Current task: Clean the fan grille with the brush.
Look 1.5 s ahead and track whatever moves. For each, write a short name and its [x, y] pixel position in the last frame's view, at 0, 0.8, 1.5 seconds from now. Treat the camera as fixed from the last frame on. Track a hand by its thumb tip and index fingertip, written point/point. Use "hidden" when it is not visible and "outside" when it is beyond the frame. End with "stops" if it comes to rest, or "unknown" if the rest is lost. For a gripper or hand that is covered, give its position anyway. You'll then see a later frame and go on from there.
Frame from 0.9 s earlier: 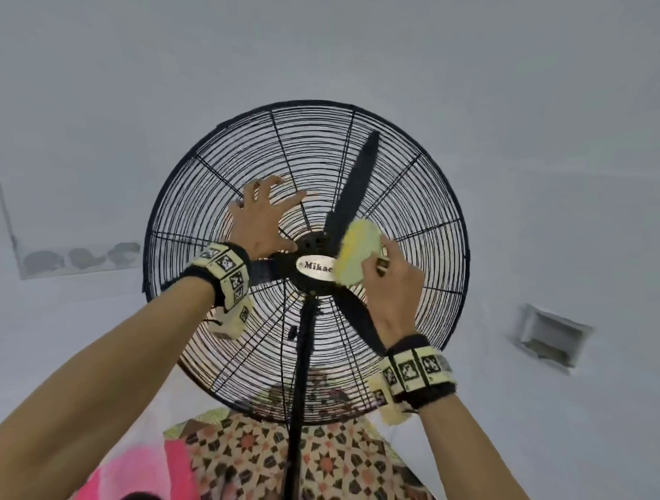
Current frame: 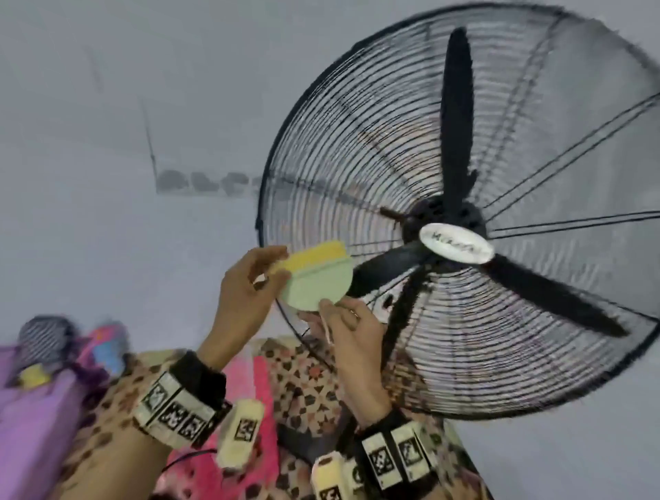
green hand brush with yellow bristles: [318, 278] [225, 369] [226, 383]
left hand: [279, 275]/[281, 257] [203, 385]/[202, 379] [201, 414]/[207, 384]
right hand: [319, 305]/[319, 306] [231, 377]/[233, 382] [232, 395]/[233, 399]

